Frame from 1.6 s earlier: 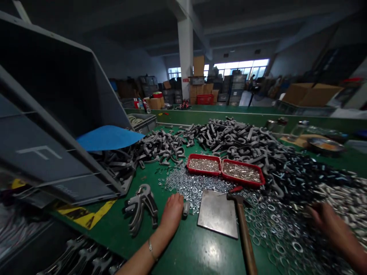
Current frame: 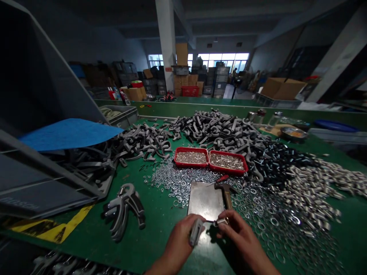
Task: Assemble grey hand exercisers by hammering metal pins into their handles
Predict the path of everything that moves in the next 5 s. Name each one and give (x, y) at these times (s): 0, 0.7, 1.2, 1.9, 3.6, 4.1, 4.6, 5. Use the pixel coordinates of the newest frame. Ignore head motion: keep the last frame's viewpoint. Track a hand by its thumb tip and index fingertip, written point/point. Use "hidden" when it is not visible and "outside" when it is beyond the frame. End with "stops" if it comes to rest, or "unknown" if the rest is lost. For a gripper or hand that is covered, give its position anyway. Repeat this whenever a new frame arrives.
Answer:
short grey handle with adjusting knob: (196, 231) (200, 216) (175, 232) (202, 211) (211, 215) (209, 223) (199, 224) (203, 223)
silver coil spring: (222, 222) (217, 219) (169, 215) (196, 200) (202, 200) (201, 203) (190, 209) (194, 207)
left hand: (204, 230)/(206, 224) (205, 222)/(203, 210) (176, 218)/(180, 222) (202, 201)/(200, 200) (208, 202)/(211, 210) (207, 210)/(206, 211) (197, 210)/(200, 214) (201, 211)/(202, 216)
right hand: (221, 224)/(220, 221) (214, 221)/(214, 215) (178, 207)/(179, 210) (207, 206)/(202, 210) (226, 229)/(218, 225) unknown

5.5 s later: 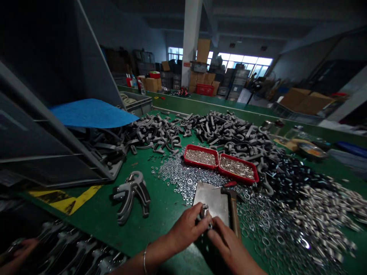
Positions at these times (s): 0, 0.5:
left hand: (210, 215)/(209, 220) (213, 207)/(212, 211)
right hand: (208, 228)/(207, 237) (218, 226)/(215, 230)

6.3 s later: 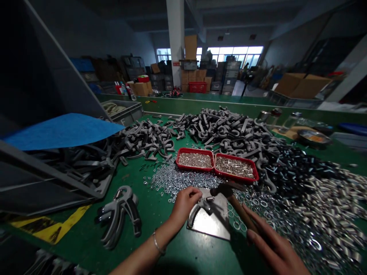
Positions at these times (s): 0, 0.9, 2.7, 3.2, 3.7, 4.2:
short grey handle with adjusting knob: (196, 211) (204, 206) (257, 231) (238, 233) (230, 244) (220, 258)
long grey hooked handle: hidden hidden (220, 166) (212, 195) (213, 192) (192, 246)
wooden-handled claw hammer: (238, 208) (239, 205) (252, 226) stops
left hand: (200, 194)/(201, 196) (210, 214)/(197, 187) (213, 166)/(219, 166) (210, 193)/(201, 183) (209, 198)/(206, 185) (200, 236)/(206, 238)
right hand: (250, 232)/(243, 209) (253, 236)/(244, 210) (258, 205)/(240, 200) (243, 210)/(229, 207) unknown

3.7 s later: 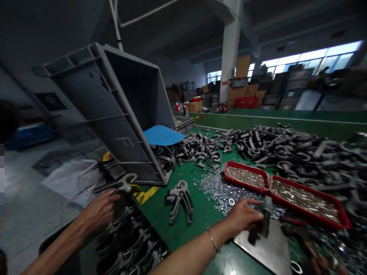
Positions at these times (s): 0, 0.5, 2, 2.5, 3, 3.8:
short grey handle with adjusting knob: outside outside (254, 245) stops
long grey hooked handle: (266, 215) (240, 257) (250, 224) stops
left hand: (262, 218)/(257, 204) (255, 246)/(259, 255) (269, 215)/(264, 209) unknown

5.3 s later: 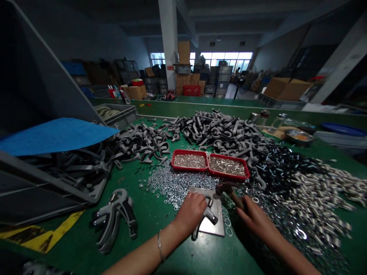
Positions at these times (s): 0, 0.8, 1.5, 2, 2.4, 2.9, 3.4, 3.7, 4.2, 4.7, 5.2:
short grey handle with adjusting knob: (202, 218) (209, 211) (198, 213) (198, 214) (198, 213) (198, 214) (198, 214) (198, 214) (198, 214) (197, 218) (197, 219)
long grey hooked handle: (207, 197) (204, 199) (208, 208) (208, 208) (208, 208) (208, 208) (208, 208) (208, 208) (208, 208) (210, 214) (210, 213)
silver coil spring: (210, 202) hidden hidden (199, 196) stops
wooden-handled claw hammer: (236, 200) (241, 209) (250, 220) stops
red-handled awl: (222, 185) (222, 185) (222, 187) (221, 188) (218, 186) (217, 177) (218, 183) (219, 187) stops
left hand: (205, 208)/(204, 208) (204, 211)/(200, 190) (199, 190)/(203, 182) (201, 216)/(197, 204) (201, 216)/(198, 205) (200, 216)/(198, 205) (192, 174)/(194, 176) (188, 162)/(186, 158) (188, 158)/(188, 159) (199, 202)/(198, 203) (200, 202)/(200, 205)
right hand: (236, 208)/(238, 209) (239, 205)/(238, 216) (226, 191)/(222, 186) (214, 189)/(215, 192) (211, 189)/(213, 193) (211, 176)/(210, 183) (217, 173)/(218, 173) (199, 163)/(202, 162) (199, 163)/(201, 160) (199, 162)/(200, 159) (209, 201)/(210, 206)

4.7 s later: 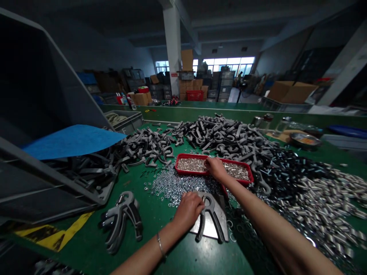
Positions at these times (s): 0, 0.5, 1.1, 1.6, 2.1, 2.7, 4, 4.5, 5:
short grey handle with adjusting knob: (202, 222) (202, 222) (202, 222) (201, 219) (201, 219) (201, 219) (201, 218) (199, 218) (180, 223)
long grey hooked handle: (214, 218) (214, 217) (214, 218) (212, 208) (212, 217) (212, 217) (213, 214) (210, 214) (191, 216)
silver coil spring: (203, 200) (203, 200) (203, 200) (203, 200) (203, 200) hidden (203, 200) (200, 199) (183, 200)
wooden-handled claw hammer: (254, 224) (254, 224) (254, 224) (254, 224) (238, 218) (219, 211) (230, 200) (215, 196) hidden
left hand: (204, 206)/(203, 207) (205, 206)/(204, 209) (204, 209)/(205, 210) (196, 178)/(197, 180) (193, 165)/(191, 162) (193, 168)/(195, 166) (201, 197)/(202, 195) (195, 209)/(197, 208) (174, 212)/(174, 210)
right hand: (203, 166)/(205, 163) (214, 205)/(214, 210) (209, 208)/(208, 210) (211, 210)/(206, 209) unknown

